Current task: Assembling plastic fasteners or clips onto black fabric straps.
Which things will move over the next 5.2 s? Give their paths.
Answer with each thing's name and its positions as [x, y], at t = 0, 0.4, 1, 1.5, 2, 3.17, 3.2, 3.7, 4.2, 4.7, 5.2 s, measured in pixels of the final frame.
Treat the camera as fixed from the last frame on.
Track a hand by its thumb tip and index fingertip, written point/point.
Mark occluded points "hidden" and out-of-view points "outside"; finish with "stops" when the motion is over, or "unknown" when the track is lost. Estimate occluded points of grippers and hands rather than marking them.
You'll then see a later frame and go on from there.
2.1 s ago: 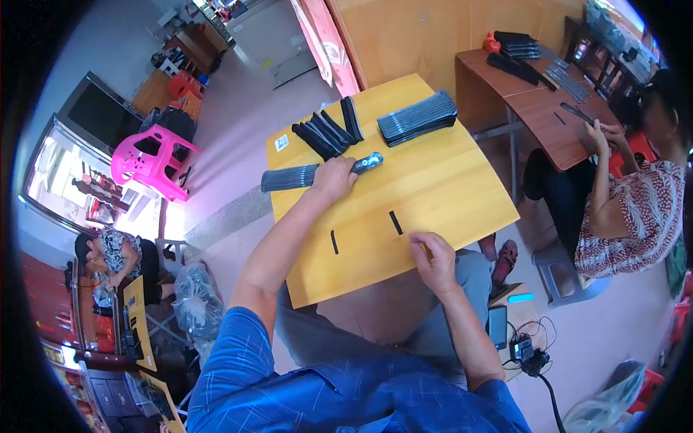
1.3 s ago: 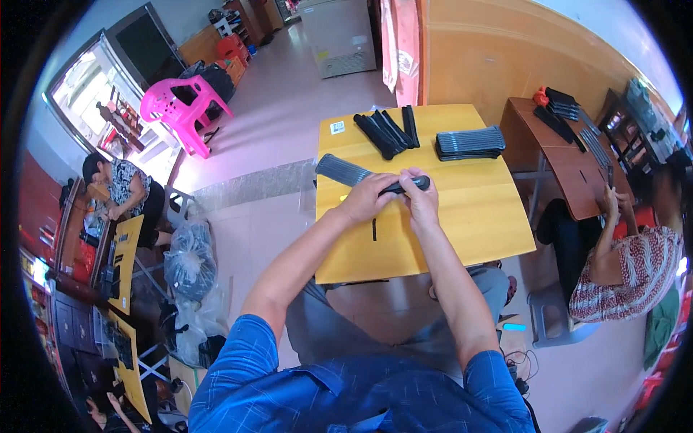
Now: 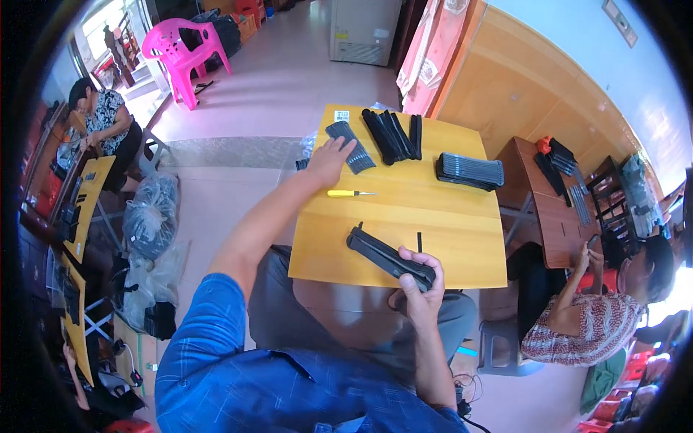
black fabric strap: [388, 261] [372, 293] [360, 335] [355, 346] [347, 338] [367, 358] [367, 358] [363, 354] [366, 346] [362, 344] [373, 336]
black fabric strap: [392, 255] [374, 289] [363, 334] [358, 346] [351, 337] [370, 357] [370, 358] [366, 353] [368, 346] [364, 344] [378, 334]
left hand: [339, 164]/[352, 144] [367, 305]/[372, 278] [360, 336]/[353, 325] [354, 338]/[343, 326] [342, 323]/[324, 319] [359, 345]/[332, 342] [360, 345]/[333, 342] [360, 345]/[343, 336] [373, 338]/[343, 338] [372, 336]/[344, 342] [358, 298]/[347, 311]
right hand: [399, 276]/[412, 257] [393, 288]/[394, 275] [360, 326]/[367, 298] [350, 326]/[349, 303] [334, 307]/[331, 294] [359, 323]/[346, 322] [359, 323]/[348, 321] [353, 315]/[348, 324] [368, 297]/[356, 310] [377, 288]/[366, 308] [376, 300]/[358, 291]

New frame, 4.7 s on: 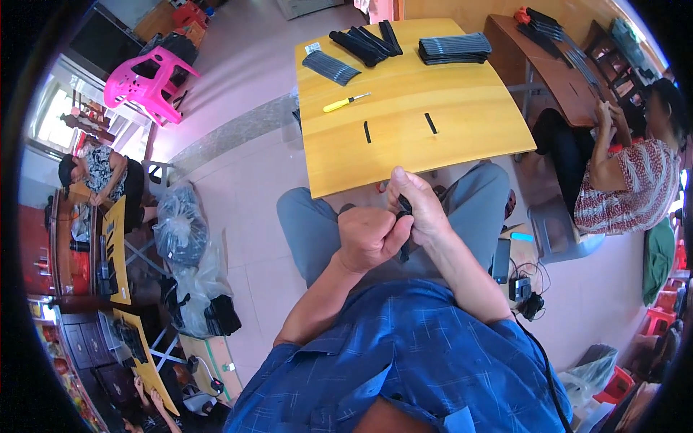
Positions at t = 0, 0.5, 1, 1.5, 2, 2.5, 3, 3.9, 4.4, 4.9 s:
black fabric strap: [404, 233] [411, 219] [407, 213] [388, 179] [363, 153] [350, 155] [361, 174] [200, 206] [247, 212] [281, 212]
black fabric strap: [406, 232] [416, 215] [413, 209] [394, 175] [370, 149] [356, 149] [365, 170] [502, 107] [410, 80] [399, 80]
left hand: [410, 218]/[383, 236] [382, 182]/[377, 203] [397, 181]/[389, 191] [397, 198]/[392, 197] [393, 186]/[396, 188] [399, 197]/[396, 198] [392, 207]/[393, 224] [213, 238]/[218, 251] [265, 245]/[270, 255] [295, 248]/[297, 259]
right hand: [397, 165]/[396, 193] [398, 172]/[380, 176] [395, 182]/[390, 185] [400, 180]/[394, 182] [403, 190]/[391, 201] [400, 185]/[396, 190] [393, 224]/[398, 218] [539, 154]/[527, 166] [439, 95]/[446, 101] [428, 92]/[435, 83]

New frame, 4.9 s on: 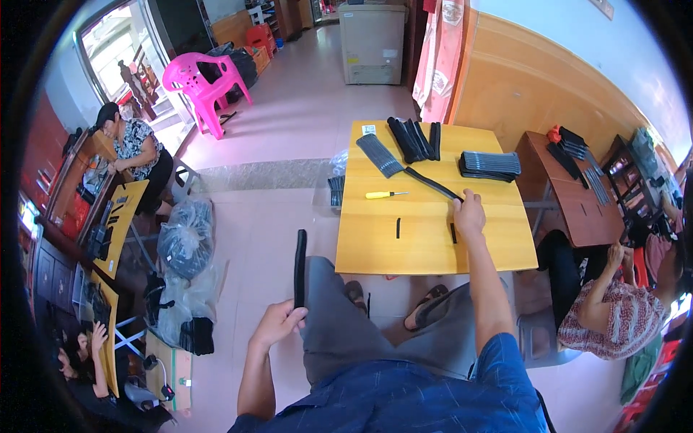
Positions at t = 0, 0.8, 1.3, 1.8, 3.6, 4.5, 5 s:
black fabric strap: [300, 273] [369, 267] [360, 269] [361, 269] [396, 311] [397, 310] [395, 294]
left hand: [303, 309]/[301, 319] [368, 302]/[360, 315] [362, 303]/[357, 314] [363, 304]/[358, 311] [387, 329]/[374, 328] [387, 321]/[376, 322] [377, 311]/[371, 316]
right hand: [456, 201]/[464, 194] [404, 186]/[409, 178] [398, 177]/[403, 171] [503, 176]/[496, 186] [407, 297]/[408, 287] [411, 312]/[407, 302] [406, 281]/[406, 266]

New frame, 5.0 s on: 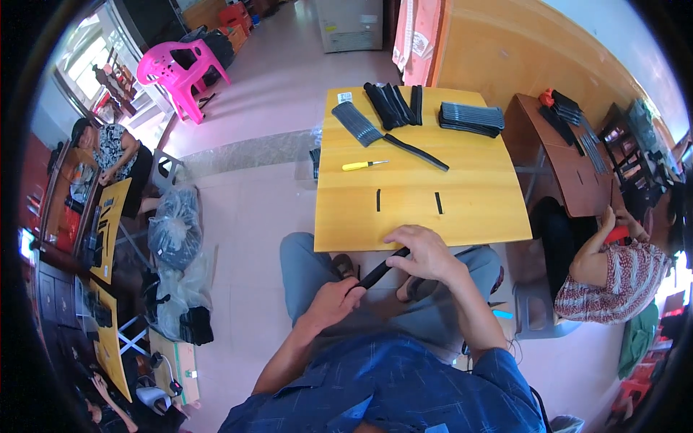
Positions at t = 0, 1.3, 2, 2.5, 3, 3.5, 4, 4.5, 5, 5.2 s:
grey ribbed plastic-covered fabric pouch: [356, 124] [352, 120] [363, 128] [424, 150] [419, 152] [416, 152] [388, 145] [371, 139] [361, 126] [361, 126]
black fabric strap: [380, 271] [357, 262] [357, 260] [359, 260] [359, 259] [359, 260] [361, 261] [362, 263] [361, 261] [363, 267]
left hand: [362, 289]/[358, 295] [332, 288]/[334, 298] [331, 287]/[336, 294] [333, 286]/[338, 292] [333, 285]/[338, 291] [334, 285]/[338, 291] [335, 286]/[339, 291] [336, 288]/[338, 296] stops
right hand: [390, 257]/[389, 241] [372, 127]/[372, 131] [400, 140]/[401, 131] [461, 161]/[459, 151] [457, 162]/[454, 152] [455, 162]/[452, 152] [430, 154]/[427, 145] [406, 152]/[404, 143] [383, 164]/[385, 155] [358, 232]/[353, 222]

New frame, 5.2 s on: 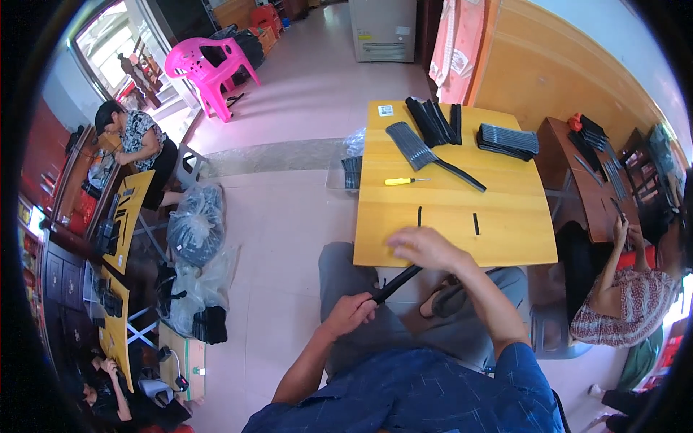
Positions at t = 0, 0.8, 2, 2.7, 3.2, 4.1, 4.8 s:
black fabric strap: [396, 283] [440, 248] [442, 254] [444, 251] [443, 253] [457, 253] [455, 251]
yellow-handled awl: [405, 181] [405, 181] [405, 183] [384, 241] [401, 263] [415, 281] [412, 252]
left hand: [373, 303]/[373, 310] [413, 216]/[410, 201] [404, 183]/[399, 169] [381, 247]/[383, 237] [395, 275]/[402, 261] [433, 281]/[426, 262] [421, 252]/[417, 266]
right hand: [397, 248]/[392, 237] [442, 256]/[445, 246] [459, 187]/[463, 175] [430, 260]/[430, 249] [428, 259]/[429, 247] [482, 237]/[490, 231] [442, 261]/[439, 246]

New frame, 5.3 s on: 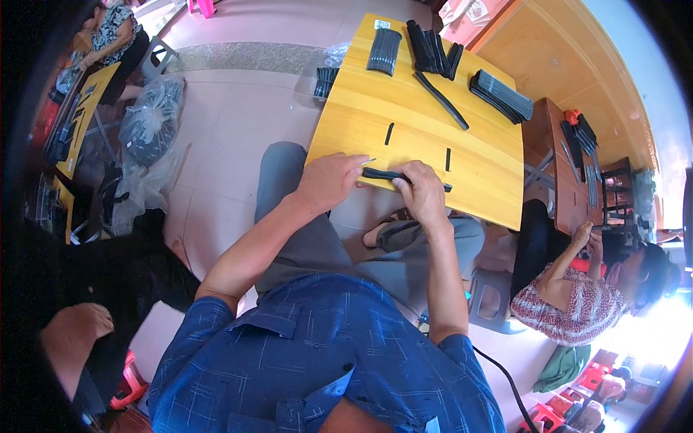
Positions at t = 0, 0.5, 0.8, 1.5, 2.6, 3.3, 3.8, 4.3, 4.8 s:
yellow-handled awl: [361, 163] [370, 173] [373, 172] [376, 173] [371, 173] stops
left hand: [356, 171]/[364, 159] [364, 182]/[372, 171] [365, 182]/[372, 175] [367, 180]/[375, 173] [363, 177]/[368, 171] [359, 179]/[371, 162] [363, 182]/[370, 169] stops

